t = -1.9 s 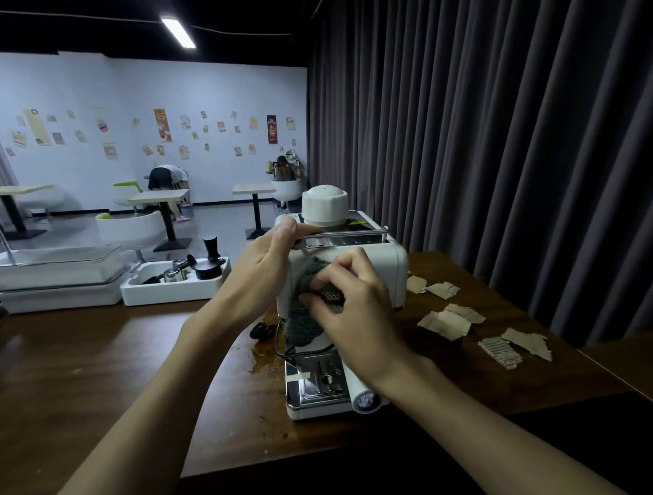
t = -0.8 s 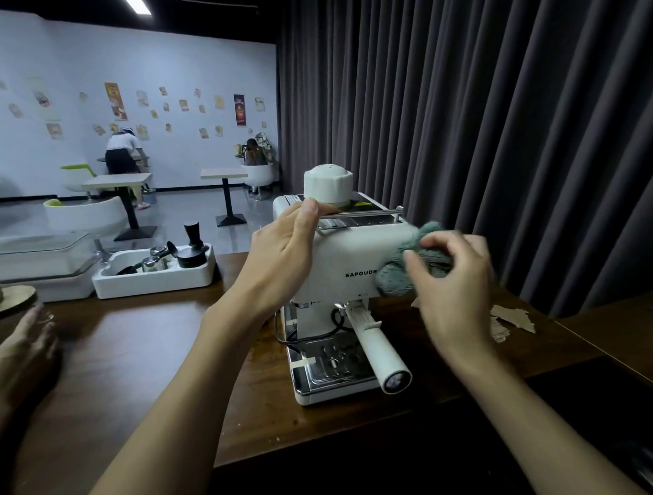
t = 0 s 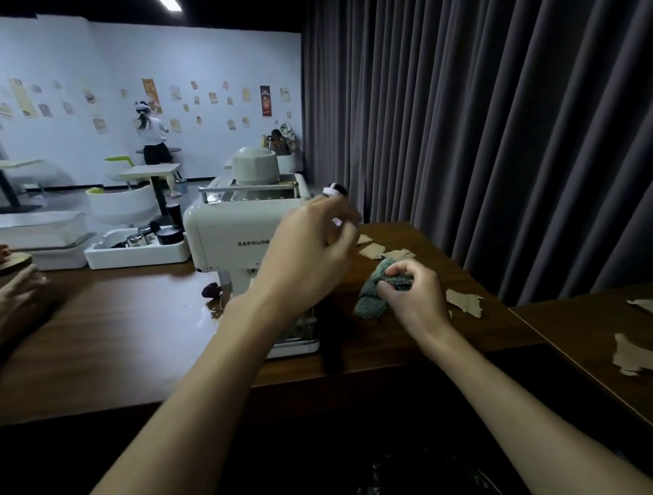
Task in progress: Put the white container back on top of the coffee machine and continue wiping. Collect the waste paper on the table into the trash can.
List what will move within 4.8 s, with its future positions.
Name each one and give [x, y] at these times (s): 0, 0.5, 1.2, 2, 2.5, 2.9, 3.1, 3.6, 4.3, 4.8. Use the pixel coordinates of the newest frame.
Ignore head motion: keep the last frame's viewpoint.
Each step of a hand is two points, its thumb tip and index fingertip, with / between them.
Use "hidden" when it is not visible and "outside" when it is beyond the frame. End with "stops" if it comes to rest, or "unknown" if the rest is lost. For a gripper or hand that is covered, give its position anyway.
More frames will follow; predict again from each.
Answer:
gray-green cleaning cloth: [377, 289] [363, 327] stops
green trash can with black liner: [428, 478] [428, 478] outside outside [518, 463] [522, 427] [531, 413] [527, 413] stops
ribbed cardboard scrap: [435, 309] [435, 309] [435, 309] [435, 309] [435, 309] [435, 309] [432, 308] [457, 318] hidden hidden
notched cardboard scrap: [465, 302] [465, 302] [465, 302] [465, 302] [465, 302] [465, 302] [465, 302] [465, 302] [461, 303] [470, 319]
left hand: [350, 219]/[363, 221] [352, 358]/[364, 364] [400, 467]/[393, 447] [466, 408]/[477, 400] [453, 352]/[456, 337] [448, 349]/[455, 340] [448, 350]/[460, 341] [450, 348]/[450, 345] stops
right hand: [379, 280]/[384, 274] [364, 340]/[362, 309] [451, 418]/[442, 414] [485, 421]/[483, 407] [524, 369]/[532, 377] [456, 313]/[445, 306] [445, 314]/[442, 323] [456, 325]/[457, 301] [475, 310]/[464, 299] [471, 326]/[476, 316]

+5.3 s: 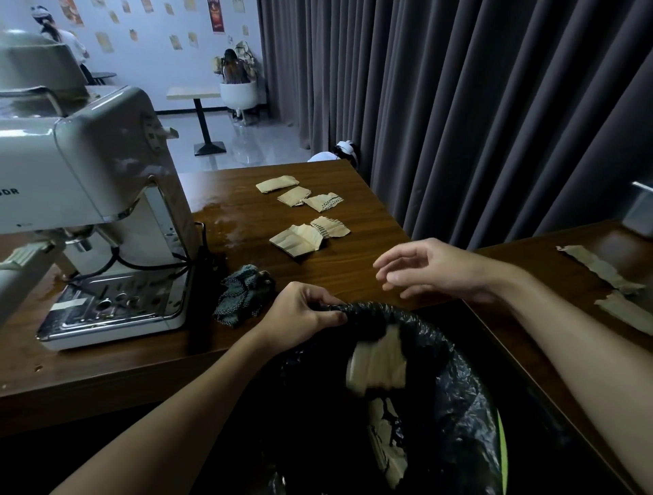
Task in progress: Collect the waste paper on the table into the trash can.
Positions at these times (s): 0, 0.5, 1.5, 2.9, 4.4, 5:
green trash can with black liner: [386, 408] [385, 401] [386, 405] [384, 397] [371, 372] [378, 380]
wide creased cardboard scrap: [297, 240] [293, 240] [348, 250] hidden hidden hidden
small rounded cardboard scrap: [331, 227] [331, 227] [331, 227] [333, 249] hidden hidden
jagged cardboard scrap: [323, 201] [323, 201] [323, 201] [323, 201] [318, 207] [334, 235]
right hand: [387, 282]/[375, 271] [318, 256]/[296, 233] [369, 250]/[370, 244] [333, 250]/[333, 252] [317, 216]/[317, 207] [339, 230]/[338, 225]

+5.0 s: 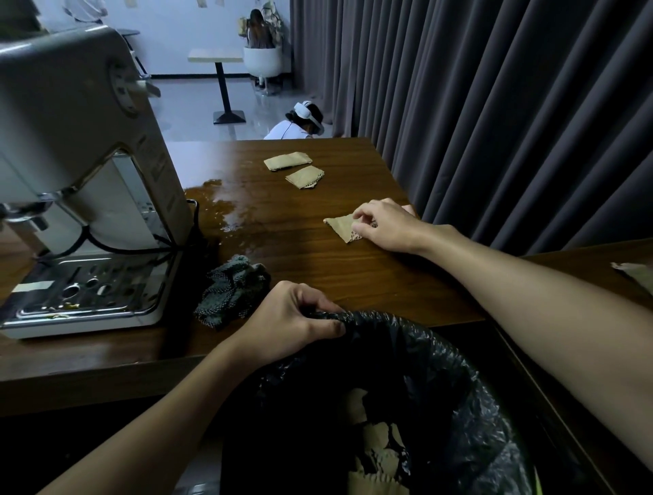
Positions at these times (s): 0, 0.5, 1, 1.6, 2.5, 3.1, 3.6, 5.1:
green trash can with black liner: [377, 416] [380, 427] [379, 440] [378, 436] [366, 408] [369, 403] [370, 398] [331, 427]
jagged cardboard scrap: [345, 227] [357, 251] [390, 256] [384, 435] [384, 435] [384, 435] [384, 435] hidden
left hand: [346, 326]/[350, 318] [347, 326]/[350, 320] [347, 328]/[349, 323] [350, 328]/[353, 319] [351, 324]/[352, 315] [356, 322]/[356, 313] [357, 323]/[355, 314] [294, 311]/[286, 317]
right hand: [350, 222]/[350, 216] [355, 251]/[355, 226] [387, 250]/[375, 244] [354, 276]/[340, 284] [298, 201]/[300, 182] [297, 195]/[301, 176] [302, 190]/[302, 188] [314, 240]/[308, 220]

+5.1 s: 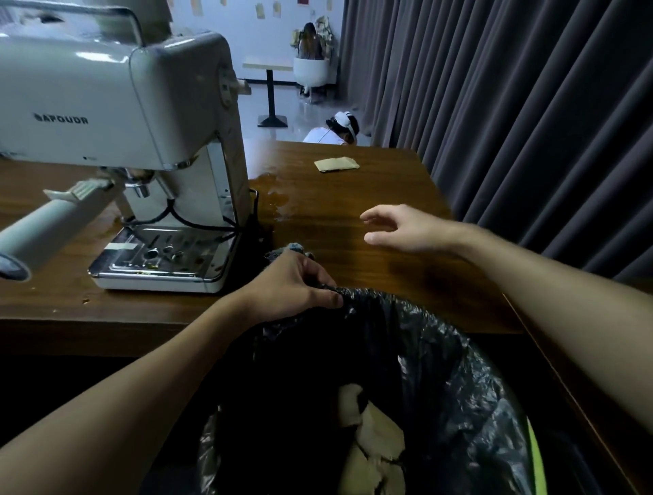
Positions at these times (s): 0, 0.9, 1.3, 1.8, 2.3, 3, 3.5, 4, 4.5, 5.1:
green trash can with black liner: [369, 408] [353, 345] [356, 346] [352, 333] [360, 363] [399, 440] outside outside outside [478, 489]
rectangular cardboard scrap: [337, 164] [336, 165] [337, 165] [335, 165] [330, 187] [430, 240] hidden hidden hidden hidden
pointed cardboard scrap: hidden hidden hidden hidden hidden hidden hidden outside outside [651, 379]
left hand: [343, 298]/[337, 302] [340, 289]/[334, 292] [339, 289]/[330, 293] [340, 286]/[332, 289] [340, 290]/[331, 294] [355, 310]/[347, 310] [480, 324]/[478, 325] [558, 458]/[552, 413] [516, 402]/[520, 403] [523, 372]/[513, 371]
right hand: [364, 237]/[358, 219] [339, 185]/[343, 170] [332, 184]/[335, 169] [331, 176]/[334, 165] [333, 184]/[334, 191] [429, 229]/[422, 213] [582, 346]/[573, 313] outside outside [636, 400]/[634, 373]

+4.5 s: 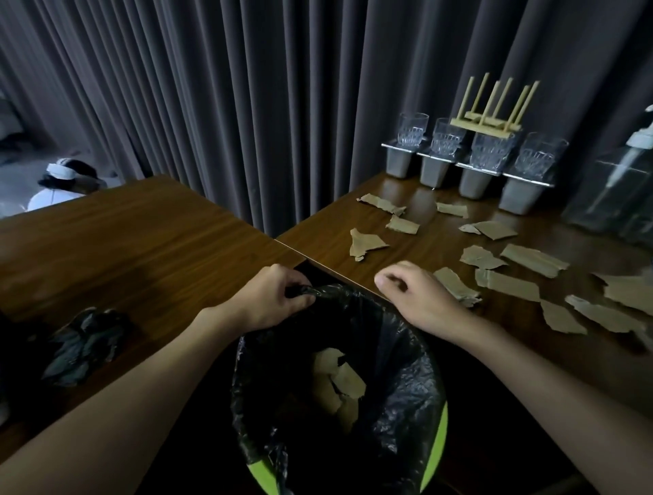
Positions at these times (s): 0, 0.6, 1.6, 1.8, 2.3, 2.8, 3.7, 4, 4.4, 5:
green trash can with black liner: [340, 393] [329, 361] [334, 361] [340, 365] [371, 380] [378, 391] stops
pointed cardboard scrap: [365, 243] [358, 242] [357, 248] [360, 235] [380, 292] hidden hidden hidden hidden hidden
large torn cardboard scrap: [456, 286] [456, 286] [456, 286] [456, 286] [456, 286] [440, 281] [439, 275] [394, 372] [379, 402] [379, 402]
small rectangular cardboard scrap: [403, 225] [403, 225] [403, 225] [403, 225] [403, 225] [403, 225] [403, 225] [403, 225] [403, 225] [393, 243]
left hand: [312, 297]/[315, 296] [313, 280]/[307, 284] [313, 280]/[310, 283] [316, 280]/[317, 282] [352, 286]/[357, 283] [368, 296]/[367, 290] [361, 301]/[359, 299] stops
right hand: [375, 277]/[372, 280] [360, 256]/[356, 244] [369, 262]/[377, 241] [374, 249]/[374, 256] [395, 304]/[389, 290] [451, 284]/[460, 281] [451, 284]/[447, 272] [439, 304]/[419, 295] [400, 265]/[400, 249] [392, 249]/[395, 247]

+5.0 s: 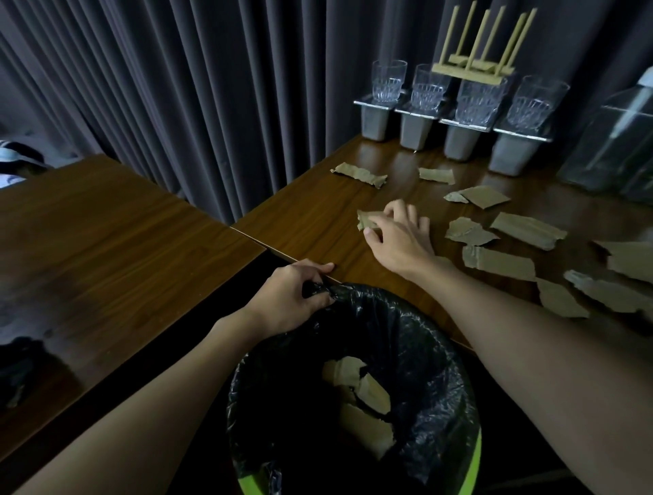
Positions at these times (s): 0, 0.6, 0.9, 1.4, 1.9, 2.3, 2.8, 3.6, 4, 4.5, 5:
green trash can with black liner: [353, 396] [354, 389] [353, 391] [330, 376] [321, 364] [321, 370] [328, 375] [421, 415] [496, 478] [487, 480] [422, 429]
small rectangular cardboard scrap: [368, 220] [388, 257] [372, 320] hidden hidden hidden hidden hidden hidden hidden hidden
long narrow cardboard strip: [359, 175] [359, 175] [359, 175] [359, 175] [359, 175] [348, 182] [361, 231] hidden hidden hidden hidden
left hand: [330, 297]/[327, 293] [332, 296]/[332, 293] [329, 295]/[327, 293] [315, 285]/[314, 249] [312, 281]/[309, 249] [310, 282]/[309, 250] [310, 284]/[314, 254] [361, 305]/[365, 307] [433, 337]/[444, 333] [449, 331]/[432, 353] [424, 318]/[404, 314]
right hand: [367, 228]/[372, 225] [373, 255]/[379, 253] [365, 277]/[359, 275] [376, 253]/[374, 247] [361, 210]/[368, 190] [360, 200]/[365, 187] [372, 237]/[379, 221] [443, 310]/[431, 273] [491, 338]/[485, 341] [499, 350]/[483, 341] [463, 332]/[451, 316]

